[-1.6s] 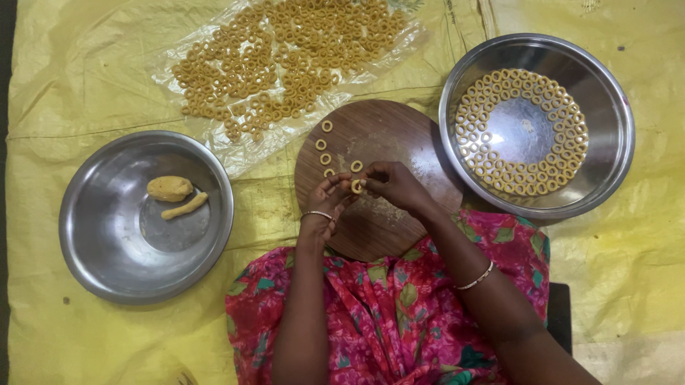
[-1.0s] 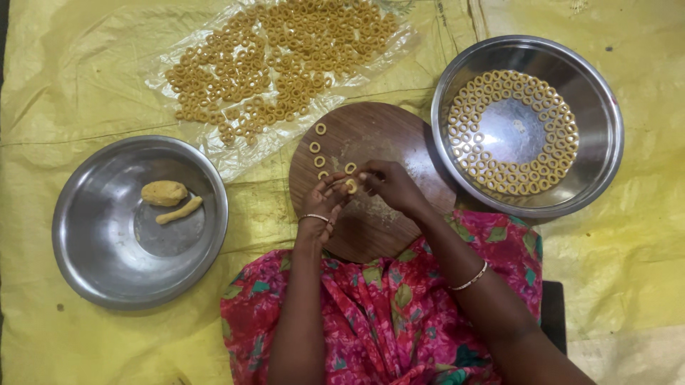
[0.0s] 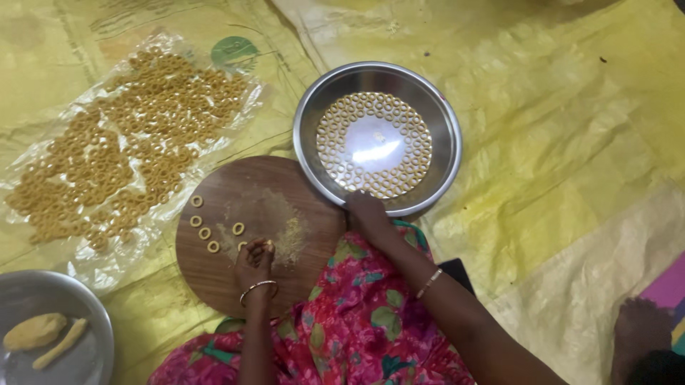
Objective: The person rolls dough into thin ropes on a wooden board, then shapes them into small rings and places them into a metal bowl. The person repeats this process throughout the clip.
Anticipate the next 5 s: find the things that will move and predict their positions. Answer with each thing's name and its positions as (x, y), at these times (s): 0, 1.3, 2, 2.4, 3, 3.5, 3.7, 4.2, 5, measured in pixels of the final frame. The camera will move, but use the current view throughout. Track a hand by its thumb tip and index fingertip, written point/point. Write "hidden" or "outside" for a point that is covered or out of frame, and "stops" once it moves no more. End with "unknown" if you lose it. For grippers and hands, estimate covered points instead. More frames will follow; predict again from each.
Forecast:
short thin dough strip: (269, 247) (274, 261) stops
left hand: (272, 247)/(263, 240) (301, 222)/(294, 214) (306, 224)/(300, 219) (308, 218)/(302, 216) (313, 217)/(308, 214) (304, 227)/(295, 222) (306, 229)/(295, 222) (306, 228)/(296, 221) (317, 218)/(311, 213)
right hand: (353, 211)/(351, 206) (361, 151)/(363, 148) (368, 150)/(366, 151) (264, 206)/(258, 203) (237, 226)/(234, 221) (366, 147)/(367, 146) (360, 151)/(363, 146) (364, 149)/(361, 146) (238, 237)/(232, 235)

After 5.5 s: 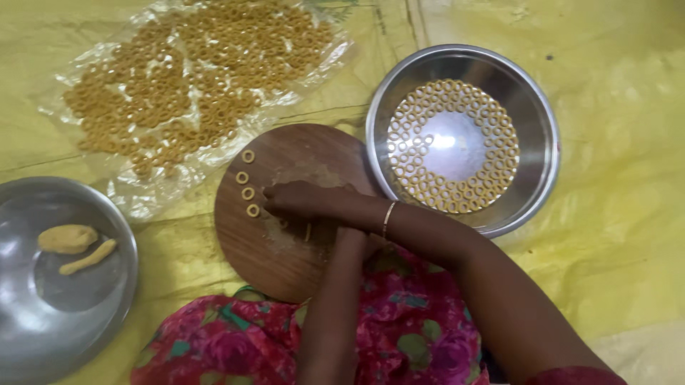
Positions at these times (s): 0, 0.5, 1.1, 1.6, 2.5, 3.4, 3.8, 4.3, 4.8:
small dough ring: (280, 215) (447, 126) (441, 132) hidden hidden hidden hidden hidden hidden
small dough ring: (248, 156) (248, 156) (248, 156) (248, 156) (248, 156) (239, 137) (338, 122) (439, 144) hidden
left hand: (364, 204)/(360, 197) (354, 204)/(347, 198) (355, 207)/(347, 195) (355, 202)/(347, 194) (355, 206)/(346, 192) (370, 207)/(365, 196) (355, 202)/(348, 192) stops
right hand: (274, 216)/(273, 207) (446, 119)/(449, 113) (440, 128)/(443, 124) (449, 124)/(447, 118) (411, 220)/(416, 217) (242, 152)/(235, 145) (334, 128)/(335, 117) (441, 141)/(440, 139) (438, 142)/(440, 140)

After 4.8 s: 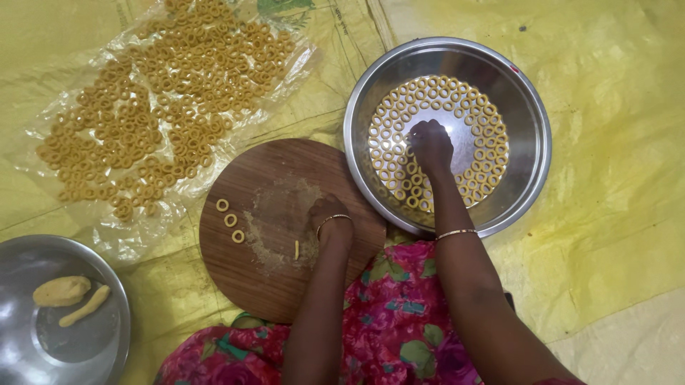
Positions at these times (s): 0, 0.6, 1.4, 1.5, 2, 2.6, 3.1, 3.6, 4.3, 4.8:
small dough ring: (223, 204) (223, 204) (223, 199) (227, 184) (427, 124) (421, 127) hidden hidden hidden hidden
small dough ring: (230, 219) (230, 219) (230, 219) (230, 219) (230, 219) (230, 219) (230, 219) (228, 217) (379, 105) (435, 120)
left hand: (335, 209)/(325, 202) (337, 209)/(327, 202) (359, 199)/(354, 192) (358, 200)/(352, 193) (338, 206)/(329, 200) (338, 211)/(326, 201) (344, 204)/(335, 198) (357, 198)/(352, 192) (339, 204)/(332, 201) (333, 205)/(327, 201)
right hand: (412, 136)/(414, 134) (403, 133)/(396, 123) (215, 190)/(217, 186) (227, 183)/(227, 177) (424, 122)/(427, 117) (424, 124)/(421, 119) (305, 163)/(301, 150) (220, 214)/(218, 209) (363, 103)/(365, 92) (429, 116)/(432, 114)

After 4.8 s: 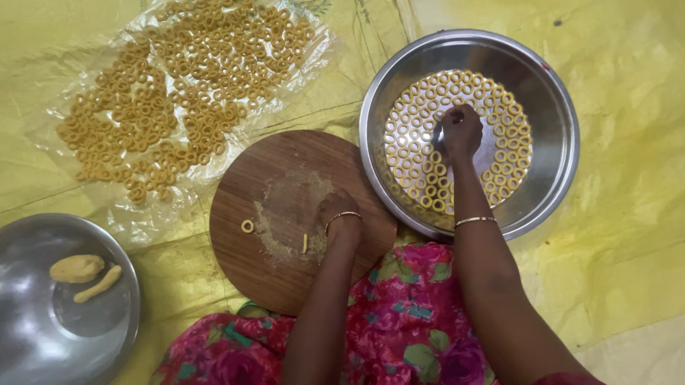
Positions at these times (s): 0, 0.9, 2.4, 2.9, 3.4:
small dough ring: (247, 226) (247, 226) (460, 111) hidden hidden
left hand: (343, 200)/(337, 197) (350, 202)/(340, 195) (341, 205)/(332, 194) (339, 200)/(332, 192) (355, 259)/(351, 248)
right hand: (447, 115)/(449, 113) (359, 131)/(352, 124) (453, 112)/(457, 109) (456, 116)/(458, 104) (385, 197)/(380, 189)

